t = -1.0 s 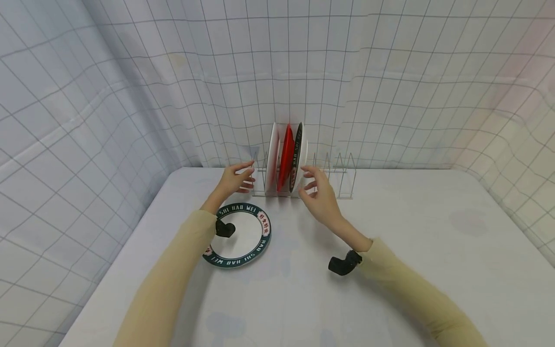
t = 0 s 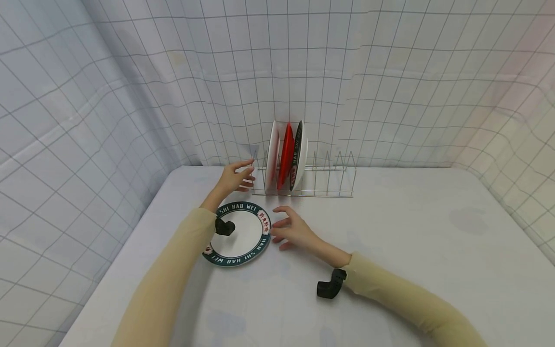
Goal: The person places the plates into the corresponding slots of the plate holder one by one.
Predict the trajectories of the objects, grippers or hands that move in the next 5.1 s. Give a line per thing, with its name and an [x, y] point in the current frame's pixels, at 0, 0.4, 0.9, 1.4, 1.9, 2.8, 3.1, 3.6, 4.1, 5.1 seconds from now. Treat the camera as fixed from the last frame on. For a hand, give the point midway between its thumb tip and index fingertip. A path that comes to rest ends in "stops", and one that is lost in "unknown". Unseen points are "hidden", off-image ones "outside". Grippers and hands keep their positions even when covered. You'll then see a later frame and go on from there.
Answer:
white plate with teal lettered rim: [238, 234] [237, 234] [239, 235] [251, 238] [266, 240] [286, 232] [299, 229] [329, 220] [344, 203] [335, 164]
right hand: [263, 220] [253, 222] [255, 224] [263, 227] [276, 227] [295, 210] [308, 207] [340, 200] [359, 184] [346, 146]

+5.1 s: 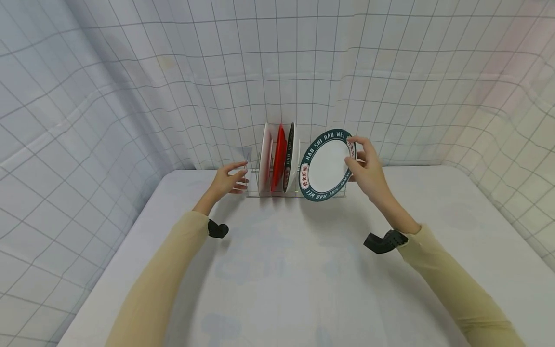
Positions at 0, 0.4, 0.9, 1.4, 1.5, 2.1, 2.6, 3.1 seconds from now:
white plate with teal lettered rim: [328, 165] [321, 160] [313, 157] [307, 157] [306, 157] [304, 161] stops
right hand: [337, 147] [328, 142] [311, 138] [302, 139] [301, 140] [298, 144] [297, 145] unknown

